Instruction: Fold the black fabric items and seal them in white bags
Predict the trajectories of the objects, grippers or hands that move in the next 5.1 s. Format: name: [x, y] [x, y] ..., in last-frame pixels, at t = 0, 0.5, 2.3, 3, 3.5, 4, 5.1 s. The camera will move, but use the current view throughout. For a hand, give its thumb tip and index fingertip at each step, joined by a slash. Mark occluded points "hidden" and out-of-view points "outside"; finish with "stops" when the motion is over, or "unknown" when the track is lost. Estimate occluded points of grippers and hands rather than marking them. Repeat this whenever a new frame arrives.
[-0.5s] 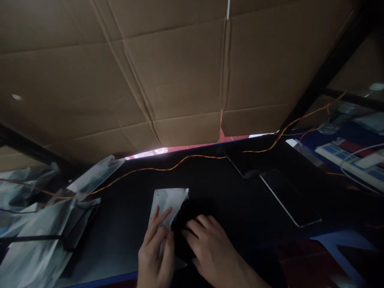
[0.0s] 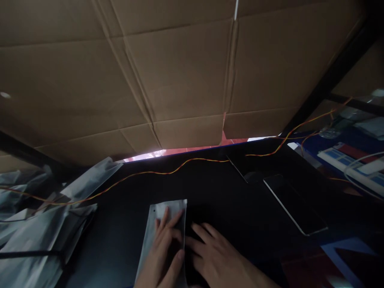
translucent white zip bag: [163, 242] [163, 244] [174, 252] [178, 246] [187, 244] [192, 246] [181, 228]
folded black fabric: [195, 238] [188, 240] hidden [179, 244] [187, 242] [190, 246] [181, 228]
left hand: [180, 250]/[186, 229] [188, 269]/[186, 219] outside/[187, 231] [190, 287]/[184, 225] [195, 285]/[187, 223] [192, 209]/[194, 214] [189, 222]/[184, 197]
right hand: [186, 286]/[188, 260] [176, 270]/[167, 252] unknown

